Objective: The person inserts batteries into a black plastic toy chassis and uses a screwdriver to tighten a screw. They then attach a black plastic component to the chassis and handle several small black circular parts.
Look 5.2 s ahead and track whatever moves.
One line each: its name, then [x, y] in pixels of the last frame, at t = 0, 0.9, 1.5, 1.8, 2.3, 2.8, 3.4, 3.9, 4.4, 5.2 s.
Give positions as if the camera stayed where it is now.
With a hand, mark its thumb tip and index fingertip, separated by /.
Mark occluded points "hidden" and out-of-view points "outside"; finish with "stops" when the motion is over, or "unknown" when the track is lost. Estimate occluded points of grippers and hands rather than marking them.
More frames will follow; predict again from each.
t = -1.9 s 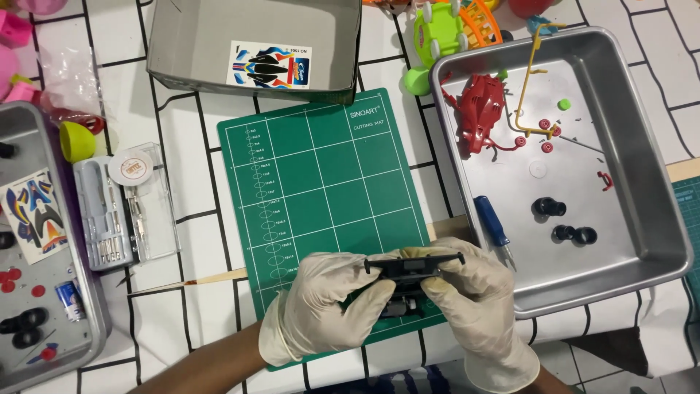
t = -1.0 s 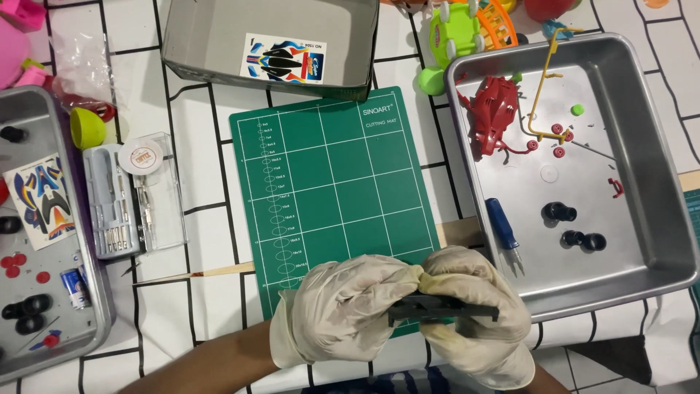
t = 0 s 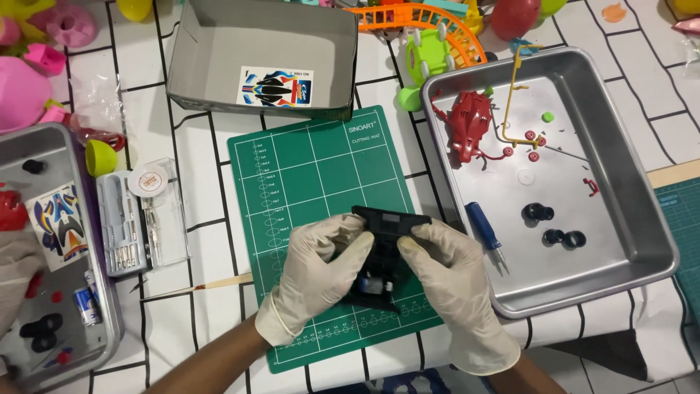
black plastic toy car chassis: [381, 258] [353, 256] [378, 219] stops
small black wheel: [546, 213] [546, 213] [546, 213] [546, 213] [546, 213] [546, 213] [552, 210] [573, 205] hidden hidden
left hand: [372, 238]/[374, 231] [327, 225]/[352, 203] [341, 235]/[339, 181] [341, 233]/[355, 189] [348, 241]/[348, 183] [346, 239]/[348, 187] [342, 235]/[348, 182] [348, 243]/[349, 183] stops
right hand: [401, 246]/[403, 229] [551, 262]/[549, 225] [502, 243]/[497, 211] [496, 240]/[487, 206] [576, 221]/[562, 186] [566, 237]/[548, 201] [552, 223]/[541, 201] [572, 221]/[563, 185] [554, 232]/[536, 211] [546, 237]/[542, 215]

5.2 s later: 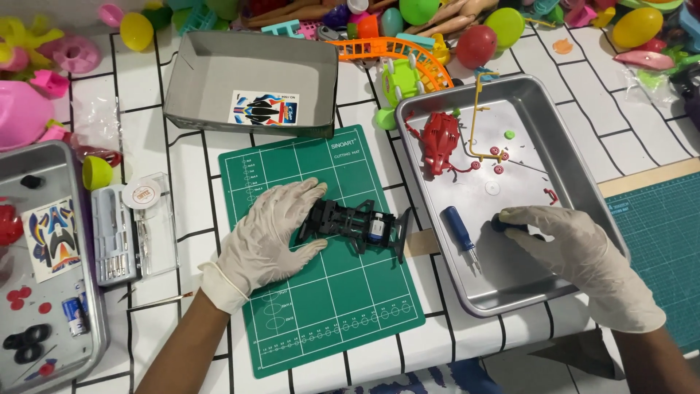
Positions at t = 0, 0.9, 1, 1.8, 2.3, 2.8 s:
gray cardboard box: [253, 84] [253, 84] [253, 84] [253, 84] [251, 85] [239, 101]
small black wheel: [500, 222] [543, 222] [562, 224] [565, 233] [555, 232] [550, 232]
left hand: [326, 243]/[325, 188] [345, 252]/[338, 186] [368, 270]/[366, 213] [388, 233]/[377, 186] [256, 158]/[265, 125] [265, 167]/[272, 141]
right hand: [510, 237]/[504, 217] [537, 240]/[577, 221] [555, 240]/[572, 217] [562, 248]/[565, 228] [559, 246]/[560, 230] [555, 241]/[557, 226]

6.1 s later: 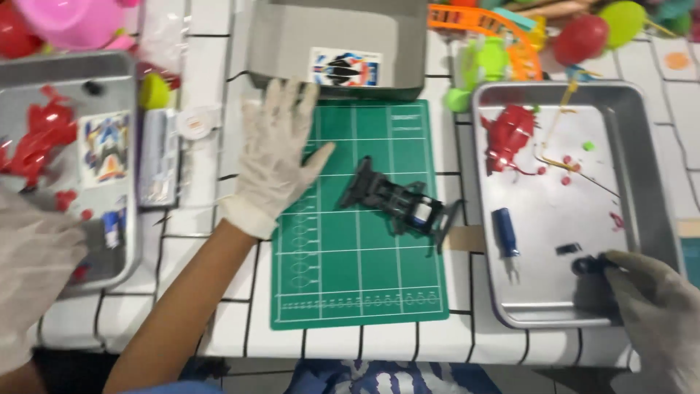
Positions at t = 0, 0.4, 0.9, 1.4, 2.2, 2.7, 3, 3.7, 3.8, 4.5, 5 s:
gray cardboard box: [337, 46] [337, 46] [331, 39] [328, 40] [359, 27] [331, 26] [323, 39] [345, 41] stops
small black wheel: [600, 263] [616, 272] [617, 270] [616, 271] [610, 269] [612, 269] [613, 269] [613, 267] [615, 266] [625, 260] [618, 263]
left hand: [337, 145]/[312, 85] [352, 152]/[330, 86] [347, 163]/[344, 105] [354, 160]/[344, 120] [346, 126]/[306, 59] [352, 135]/[330, 89] [354, 136]/[332, 97] [353, 133]/[330, 81] [355, 132]/[331, 73] [344, 124]/[327, 76] [343, 128]/[323, 76]
right hand: [644, 254]/[646, 236] [618, 282]/[626, 264] [625, 281]/[627, 261] [619, 282]/[628, 264] [617, 281]/[626, 263] [618, 280]/[625, 262] [621, 281]/[627, 261] [617, 279]/[633, 263] [617, 277]/[638, 260] [625, 272]/[627, 255] [625, 274]/[625, 256]

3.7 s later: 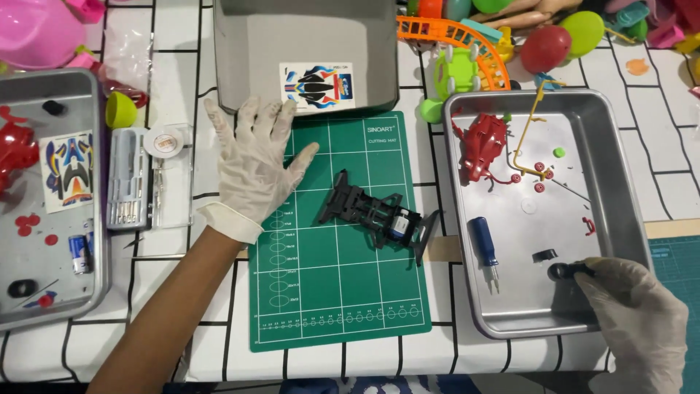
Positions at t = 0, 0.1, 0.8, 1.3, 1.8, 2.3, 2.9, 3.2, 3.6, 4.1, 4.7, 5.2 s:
small black wheel: [575, 268] [577, 267] [585, 261] [580, 264] [621, 267] [426, 317] [416, 304] [425, 301] [422, 291] [416, 288] stops
left hand: [319, 148]/[293, 96] [320, 147]/[292, 88] [308, 140]/[286, 93] [307, 144]/[283, 93] [305, 135]/[284, 96] [424, 347]/[441, 301] [420, 315]/[427, 279] [421, 321]/[422, 290] [425, 308]/[411, 294] [417, 304]/[416, 279] [420, 313]/[413, 288] [415, 309]/[407, 285]
right hand: [580, 279]/[593, 263] [580, 277]/[598, 260] [586, 273]/[587, 256] [586, 274]/[586, 256] [613, 282]/[633, 257] [423, 322]/[426, 300] [413, 316]/[424, 287] [425, 303]/[434, 282] [431, 300]/[432, 277] [417, 297]/[427, 272] [412, 303]/[418, 274] [419, 299]/[416, 275]

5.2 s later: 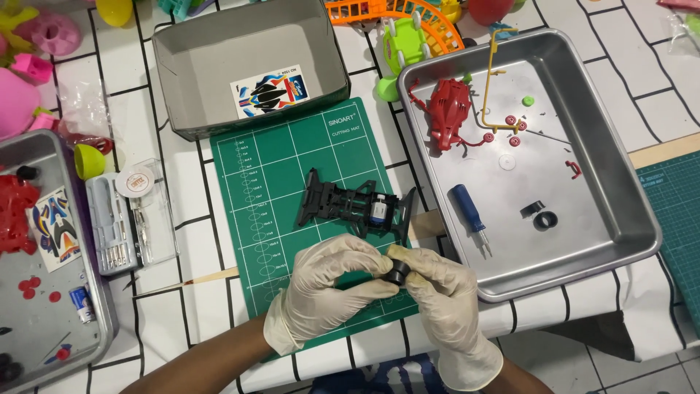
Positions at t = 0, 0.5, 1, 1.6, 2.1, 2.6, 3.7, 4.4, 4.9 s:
small black wheel: [397, 273] [398, 274] [396, 278] [397, 279] [395, 278] [390, 256] [393, 271] [384, 277] [395, 285]
left hand: [398, 289]/[385, 268] [394, 291]/[391, 259] [391, 294]/[386, 274] [396, 296]/[385, 272] [397, 296]/[386, 272] [390, 275]/[387, 262] [393, 292]/[386, 260] [391, 300]/[373, 279] [394, 304]/[384, 281]
right hand: [407, 278]/[401, 255] [405, 288]/[405, 256] [399, 291]/[400, 256] [402, 294]/[398, 257] [400, 290]/[396, 259] [396, 268]/[404, 247] [397, 279]/[411, 261] [391, 279]/[390, 260] [398, 306]/[402, 264]

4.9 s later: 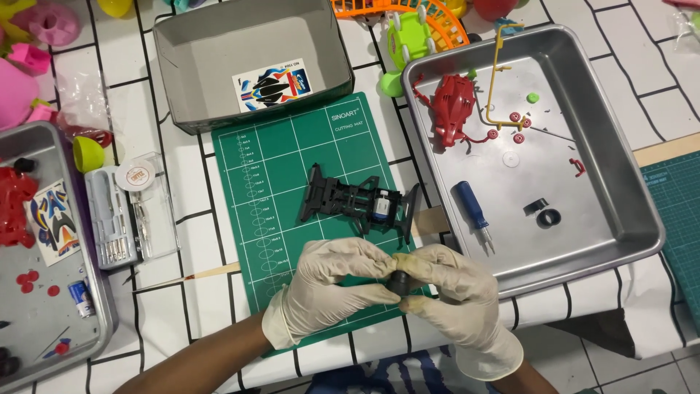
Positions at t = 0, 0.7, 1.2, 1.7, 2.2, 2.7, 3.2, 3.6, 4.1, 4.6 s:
small black wheel: [399, 282] [401, 274] [399, 266] [397, 261] [397, 257] [393, 260] [403, 266] [396, 270] [401, 262] hidden
left hand: [398, 302]/[389, 279] [394, 292]/[387, 270] [397, 275]/[387, 259] [392, 274]/[386, 256] [396, 271]/[385, 256] [395, 276]/[385, 258] [399, 279]/[394, 259] [395, 280]/[382, 273] [398, 271]/[386, 264] [407, 285]/[398, 247]
right hand: [402, 304]/[406, 261] [403, 275]/[401, 251] [402, 276]/[404, 247] [397, 272]/[408, 246] [397, 271]/[408, 246] [398, 277]/[406, 248] [402, 278]/[409, 250] [396, 281]/[402, 261] [402, 267]/[420, 222] [531, 243]/[538, 202]

